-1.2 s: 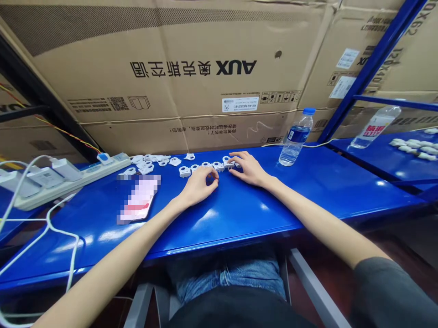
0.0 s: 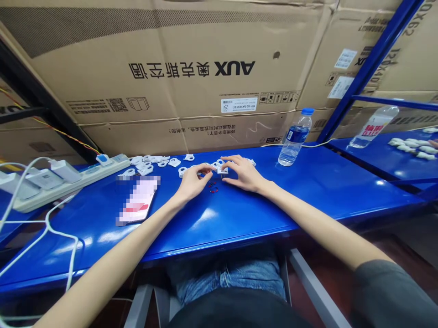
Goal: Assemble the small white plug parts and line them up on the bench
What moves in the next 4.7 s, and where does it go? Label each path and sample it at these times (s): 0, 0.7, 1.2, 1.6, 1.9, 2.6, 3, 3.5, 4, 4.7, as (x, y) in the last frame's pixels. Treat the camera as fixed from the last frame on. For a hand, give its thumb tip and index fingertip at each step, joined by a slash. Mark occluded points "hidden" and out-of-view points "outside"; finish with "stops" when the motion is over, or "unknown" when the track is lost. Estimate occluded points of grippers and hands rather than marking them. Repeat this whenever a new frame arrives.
small white plug part: (222, 169) (222, 169) (220, 172) (220, 171) (220, 173) (220, 171) (233, 162) (231, 165) (229, 166) hidden
left hand: (213, 172)/(216, 171) (215, 170)/(216, 169) (217, 171)/(216, 172) (218, 171)/(216, 173) (218, 169)/(216, 168) (217, 170)/(211, 164) (210, 181)/(214, 178) (211, 184)/(215, 184) (212, 177)/(215, 176) (210, 176)/(213, 175)
right hand: (223, 179)/(222, 171) (223, 179)/(218, 165) (222, 181)/(213, 164) (220, 182)/(212, 165) (219, 182)/(213, 167) (219, 183)/(214, 167) (232, 170)/(228, 159) (230, 171)/(226, 162) (231, 171)/(225, 162) (221, 175)/(218, 169)

